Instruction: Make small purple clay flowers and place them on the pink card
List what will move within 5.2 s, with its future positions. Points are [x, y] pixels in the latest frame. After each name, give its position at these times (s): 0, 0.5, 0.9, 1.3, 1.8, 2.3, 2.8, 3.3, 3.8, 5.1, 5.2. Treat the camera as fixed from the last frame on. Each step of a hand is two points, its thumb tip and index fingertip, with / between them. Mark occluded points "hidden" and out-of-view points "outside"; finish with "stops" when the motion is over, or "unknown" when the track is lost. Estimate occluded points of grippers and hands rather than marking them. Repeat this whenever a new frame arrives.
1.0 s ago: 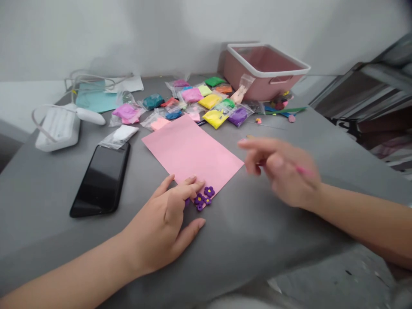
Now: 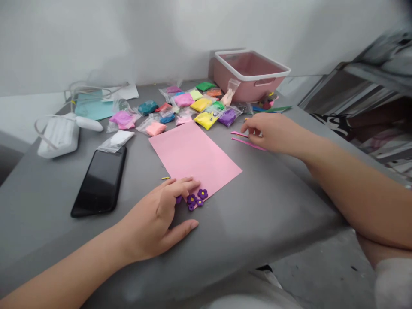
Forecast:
flat pink sculpting knife: [250, 144] [249, 144] [252, 144] [253, 125] [217, 163] [213, 174] [216, 177] [214, 179] [223, 191] stops
lump of purple clay: [179, 200] [177, 205] [182, 202] [183, 197] [184, 191] stops
left hand: [191, 219]/[195, 194] [191, 216]/[191, 203] [194, 214]/[196, 198] [195, 213]/[198, 196] [197, 206]/[193, 188] stops
right hand: [253, 136]/[244, 137] [256, 149]/[252, 147] [258, 150]/[255, 150] [236, 134]/[238, 134] [206, 172]/[211, 174] [205, 186]/[207, 183] [205, 190]/[205, 188] [204, 191]/[204, 189] [211, 199]/[207, 201] [210, 200]/[207, 204] [210, 201]/[206, 205]

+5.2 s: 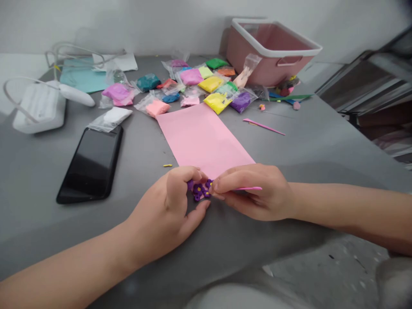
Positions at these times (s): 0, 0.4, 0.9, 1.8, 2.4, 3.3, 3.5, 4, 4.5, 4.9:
flat pink sculpting knife: [239, 189] [248, 174] [237, 175] [248, 187] [247, 190] [257, 183] [257, 181] [246, 181] stops
right hand: [221, 196]/[218, 200] [225, 185]/[225, 184] [222, 190]/[222, 188] [227, 196]/[228, 203] [223, 197]/[223, 202] [227, 197]/[230, 201] [226, 196]/[230, 198] [223, 194]/[225, 197] stops

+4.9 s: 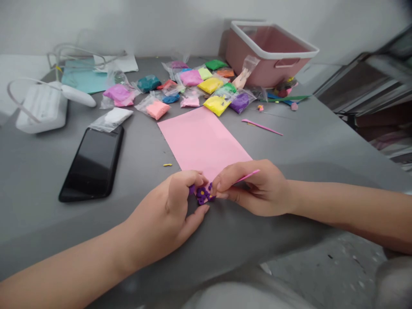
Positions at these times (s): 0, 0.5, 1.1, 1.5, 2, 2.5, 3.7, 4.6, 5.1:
pink card: [203, 146] [203, 146] [203, 146] [203, 146] [203, 146] [203, 146] [207, 151] [206, 152] [211, 157]
flat pink sculpting knife: [241, 179] [238, 176] [245, 188] [244, 189] [243, 190] [307, 120] [260, 137] stops
lump of purple clay: [192, 190] [192, 190] [192, 189] [192, 189] [191, 189] [191, 191] [174, 185] [150, 156] [137, 141]
left hand: [201, 206]/[203, 186] [201, 207]/[203, 187] [202, 206]/[203, 186] [202, 206]/[203, 186] [202, 207]/[203, 186] [201, 205]/[203, 187] [194, 202]/[193, 186] [138, 134]/[148, 134] [146, 145]/[148, 134]
right hand: [220, 192]/[222, 194] [221, 192]/[226, 191] [226, 196]/[228, 208] [225, 197]/[226, 209] [226, 198]/[224, 208] [270, 134]/[268, 125] [233, 187]/[227, 176] [216, 179]/[208, 170] [165, 169]/[157, 168]

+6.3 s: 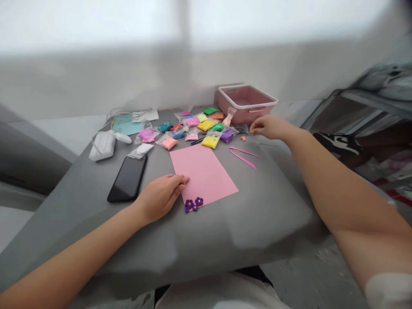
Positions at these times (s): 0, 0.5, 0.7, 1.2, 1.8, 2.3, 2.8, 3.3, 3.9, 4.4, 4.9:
pink card: [203, 174] [206, 179] [204, 185] stops
bag of peach clay: [169, 142] [169, 142] [169, 142] [169, 142] [162, 142] [194, 143] [194, 156] [193, 159] stops
left hand: [184, 186]/[190, 186] [187, 182]/[191, 180] [186, 157]/[189, 162] [179, 157]/[180, 166] [168, 155]/[169, 158] [168, 157]/[173, 151] [176, 165]/[179, 157] [181, 169]/[180, 163] [182, 166]/[179, 161] [183, 165]/[178, 161] [185, 171]/[178, 163]
right hand: [252, 132]/[251, 134] [244, 133]/[252, 139] [240, 137]/[252, 142] [228, 112]/[229, 119] [158, 142]/[161, 136] [195, 154]/[195, 137] [200, 163]/[193, 147] [199, 166]/[190, 150] [199, 166]/[190, 150] [199, 166]/[190, 151] [198, 168]/[188, 153]

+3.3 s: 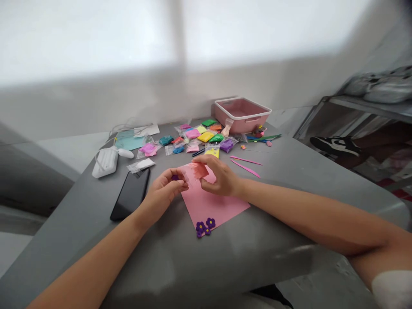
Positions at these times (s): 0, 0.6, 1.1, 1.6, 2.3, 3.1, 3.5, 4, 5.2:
bag of peach clay: [196, 172] [196, 172] [196, 172] [196, 173] [195, 176] [182, 182] [181, 181] [178, 181] [185, 172]
left hand: [186, 182]/[184, 176] [187, 179]/[183, 174] [187, 178]/[182, 174] [189, 183]/[182, 175] [193, 189]/[194, 193] [190, 189]/[189, 200] [190, 191]/[184, 204] [186, 190]/[184, 202] [180, 172]/[180, 186]
right hand: [203, 178]/[194, 163] [203, 178]/[193, 163] [203, 178]/[193, 163] [202, 179]/[191, 166] [205, 179]/[190, 169] [196, 190]/[189, 187] [198, 188]/[195, 192] [200, 179]/[199, 182] [196, 171]/[197, 178]

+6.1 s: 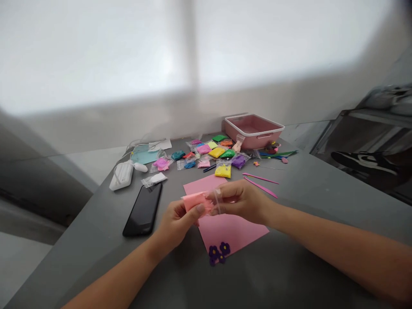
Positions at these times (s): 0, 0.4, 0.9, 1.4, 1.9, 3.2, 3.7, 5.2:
bag of peach clay: [200, 203] [199, 205] [198, 207] [193, 199] [186, 194] [201, 200] [211, 204] [201, 209]
pinch of peach clay: hidden hidden hidden [212, 193] [221, 170] hidden hidden hidden
left hand: [207, 206]/[198, 221] [210, 209]/[207, 220] [209, 210]/[215, 206] [209, 201]/[208, 204] [195, 190]/[196, 199] [208, 212]/[208, 200] [197, 195]/[197, 200] [221, 232]/[203, 193]

